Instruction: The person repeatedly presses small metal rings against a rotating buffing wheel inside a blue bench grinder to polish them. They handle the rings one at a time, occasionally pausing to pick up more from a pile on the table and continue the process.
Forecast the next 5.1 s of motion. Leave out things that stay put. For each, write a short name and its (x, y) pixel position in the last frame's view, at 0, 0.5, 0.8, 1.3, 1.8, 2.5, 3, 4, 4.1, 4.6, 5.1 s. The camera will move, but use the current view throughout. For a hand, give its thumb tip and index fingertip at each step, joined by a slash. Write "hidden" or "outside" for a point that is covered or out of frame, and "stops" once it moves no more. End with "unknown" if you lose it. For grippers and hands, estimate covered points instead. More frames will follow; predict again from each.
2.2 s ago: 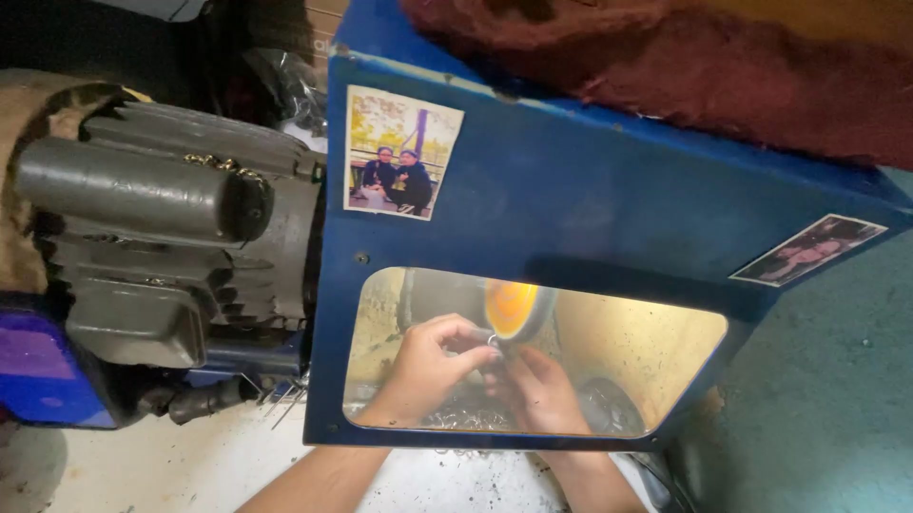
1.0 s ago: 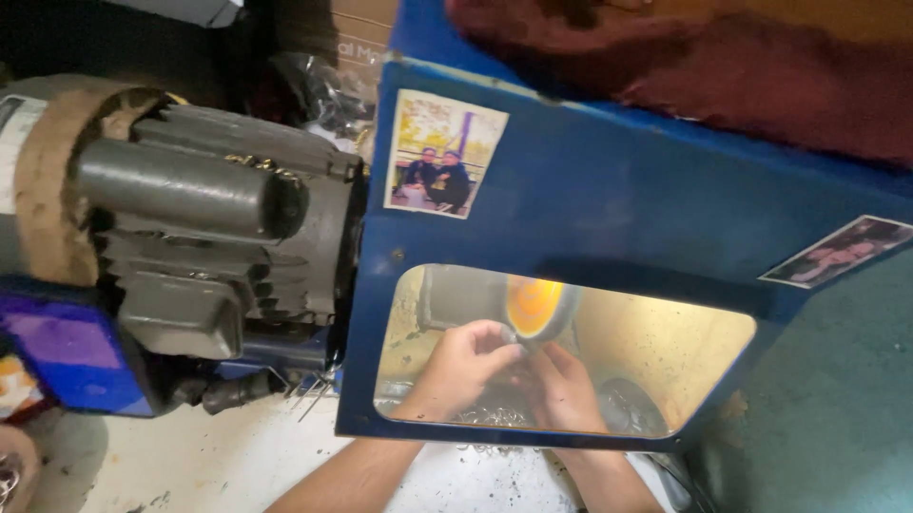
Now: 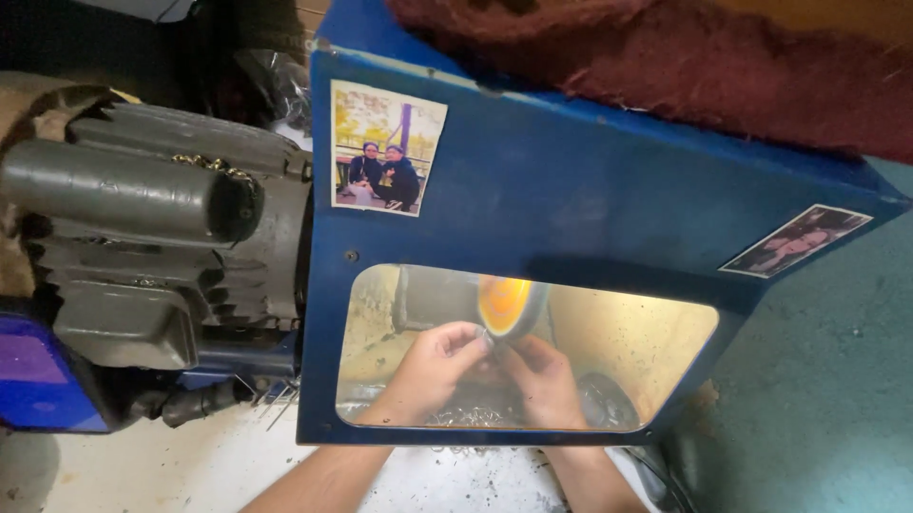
small silver metal ring: (491, 339) (491, 353) (489, 344) (489, 340) (499, 350) (494, 362) (489, 365) (488, 346) (487, 342) (486, 339) (493, 341)
left hand: (493, 339)/(498, 352) (490, 362)/(486, 360) (484, 345)/(488, 356) (485, 337)/(496, 349) (491, 347)/(504, 354) (489, 366)/(490, 366) (489, 369)/(481, 367) (480, 348)/(488, 349) (482, 342)/(491, 350) (479, 337)/(482, 350) (491, 340)/(493, 349)
right hand: (493, 344)/(487, 337) (492, 362)/(493, 353) (493, 351)/(482, 345) (495, 339)/(485, 341) (502, 351)/(493, 347) (499, 371)/(500, 371) (489, 375)/(496, 371) (492, 356)/(480, 346) (494, 347)/(478, 344) (488, 344)/(474, 337) (498, 343)/(487, 339)

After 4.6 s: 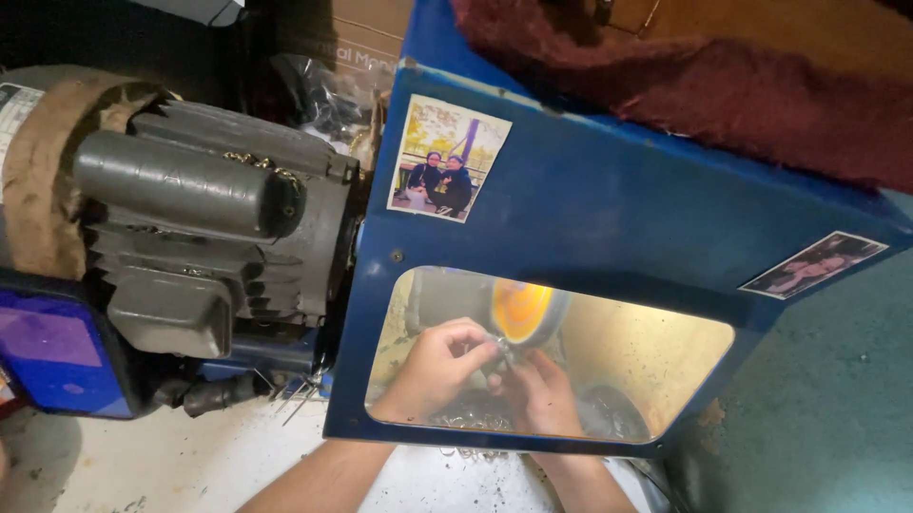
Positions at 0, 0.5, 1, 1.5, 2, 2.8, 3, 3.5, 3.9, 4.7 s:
small silver metal ring: (504, 346) (510, 349) (513, 362) (499, 342) (505, 348) (515, 361) (512, 368) (511, 352) (500, 341) (502, 343)
left hand: (498, 344)/(501, 357) (509, 348)/(510, 356) (504, 365)/(502, 367) (499, 350)/(503, 344) (510, 349)/(514, 360) (512, 363)/(511, 369) (511, 378)/(501, 377) (508, 354)/(514, 366) (504, 348)/(506, 357) (504, 349)/(506, 357)
right hand: (505, 352)/(490, 344) (515, 351)/(503, 347) (521, 370)/(512, 359) (498, 359)/(497, 348) (511, 355)/(505, 345) (508, 364)/(506, 348) (515, 374)/(509, 370) (507, 359)/(498, 359) (507, 351)/(499, 359) (506, 352)/(498, 351)

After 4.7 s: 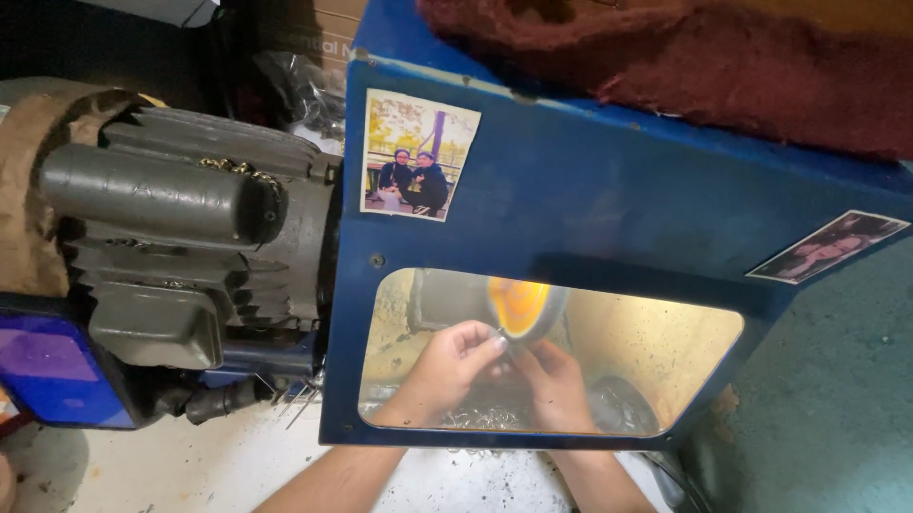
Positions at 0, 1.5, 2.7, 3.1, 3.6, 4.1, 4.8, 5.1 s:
small silver metal ring: (504, 335) (505, 344) (509, 344) (503, 350) (475, 331) (474, 331) (476, 332) (477, 338)
green polishing compound bar: hidden hidden hidden hidden (490, 356) (512, 357) (520, 352) (500, 361)
left hand: (505, 342)/(508, 350) (509, 352)/(505, 344) (513, 349)/(516, 355) (497, 355)/(500, 354) (475, 336)/(472, 330) (473, 337)/(471, 329) (475, 336)/(472, 331) (474, 342)/(472, 339)
right hand: (508, 344)/(500, 344) (506, 347)/(494, 348) (520, 349)/(501, 348) (506, 358)/(500, 350) (510, 373)/(484, 339) (499, 368)/(500, 330) (514, 348)/(504, 325) (490, 376)/(492, 344)

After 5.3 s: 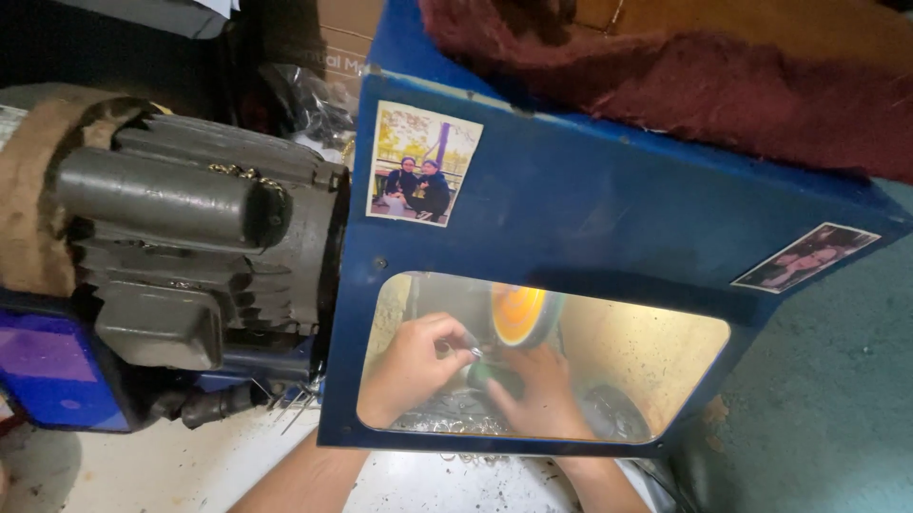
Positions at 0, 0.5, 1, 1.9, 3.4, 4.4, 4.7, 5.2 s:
small silver metal ring: (475, 352) (498, 366) (514, 358) (515, 373) (515, 365) (522, 361) (525, 365) (517, 368)
left hand: (472, 353)/(471, 353) (491, 359)/(496, 357) (504, 359)/(514, 363) (509, 369)/(518, 356) (507, 363)/(514, 356) (511, 364)/(521, 360) (516, 380)/(517, 366) (514, 378)/(510, 370)
right hand: (482, 379)/(480, 354) (496, 372)/(500, 366) (508, 367)/(510, 361) (513, 391)/(517, 383) (516, 367)/(519, 356) (523, 371)/(524, 363) (523, 385)/(523, 372) (517, 383)/(518, 372)

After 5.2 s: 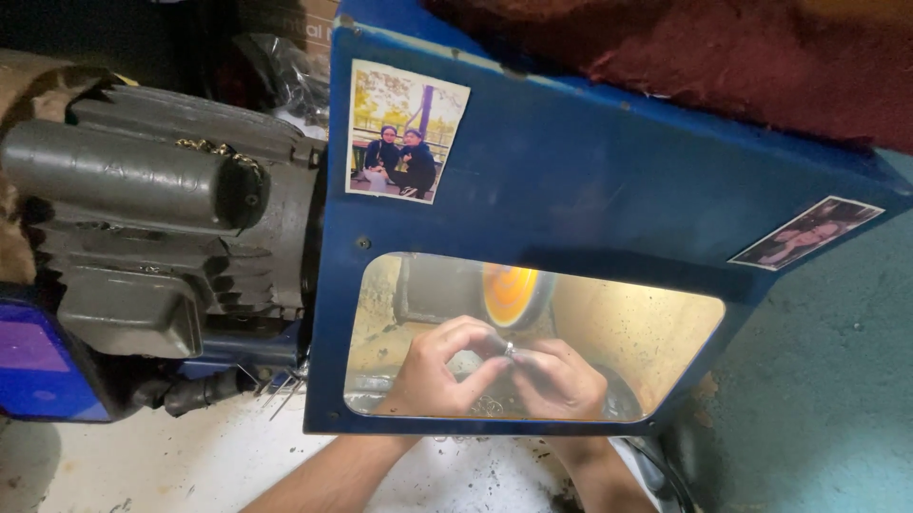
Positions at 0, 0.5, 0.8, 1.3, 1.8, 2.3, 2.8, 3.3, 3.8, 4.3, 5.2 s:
small silver metal ring: (509, 351) (508, 348) (509, 345) (510, 337) (512, 338) (505, 343) (506, 343) (490, 349) (489, 350) (492, 347) (498, 340)
left hand: (507, 360)/(502, 353) (501, 356)/(501, 354) (501, 354)/(503, 353) (500, 344)/(503, 337) (502, 343)/(500, 333) (502, 355)/(492, 349) outside/(399, 482) (89, 358)/outside (83, 335)/outside (90, 339)/outside (497, 342)/(483, 344)
right hand: (509, 365)/(511, 354) (504, 361)/(506, 357) (507, 359)/(510, 354) (509, 349)/(515, 338) (517, 348)/(520, 339) (503, 357)/(508, 347) (509, 352)/(504, 345) (483, 364)/(490, 359) (476, 364)/(487, 363) (481, 361)/(489, 357) (499, 354)/(497, 345)

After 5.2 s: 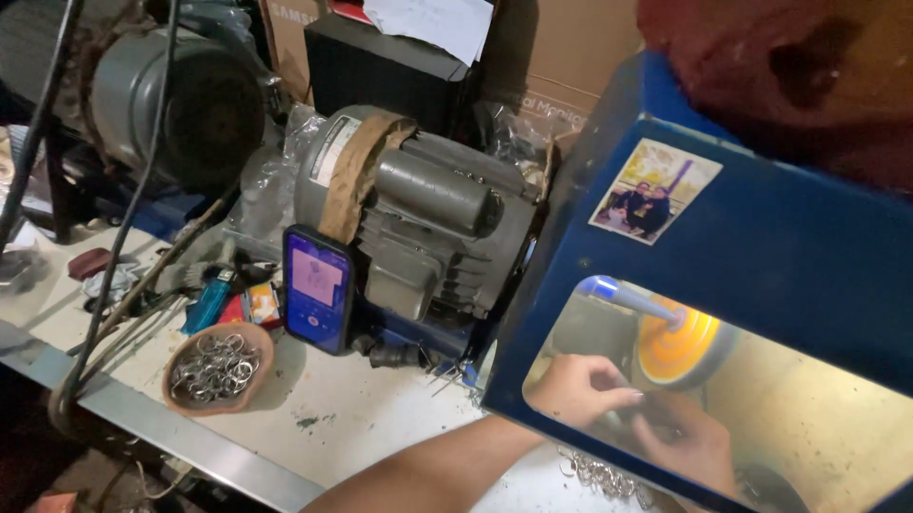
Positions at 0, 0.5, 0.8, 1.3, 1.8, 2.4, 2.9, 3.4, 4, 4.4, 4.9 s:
small silver metal ring: (638, 398) (617, 376) (613, 370) (611, 362) (611, 358) (616, 365) (632, 399) (662, 400) stops
green polishing compound bar: hidden hidden (619, 400) (631, 408) (653, 408) (623, 409) hidden hidden hidden hidden hidden
left hand: (641, 396)/(624, 395) (614, 383)/(612, 380) (614, 380)/(612, 377) (610, 371)/(608, 371) (609, 367)/(609, 362) (611, 372)/(615, 368) (629, 402)/(627, 408) (656, 412)/(664, 405) stops
right hand: (634, 413)/(633, 404) (638, 419)/(633, 394) (633, 422)/(616, 391) (621, 417)/(622, 389) (638, 405)/(640, 376) (606, 423)/(611, 391) (634, 412)/(638, 405) (658, 414)/(658, 407) (658, 411)/(659, 402) stops

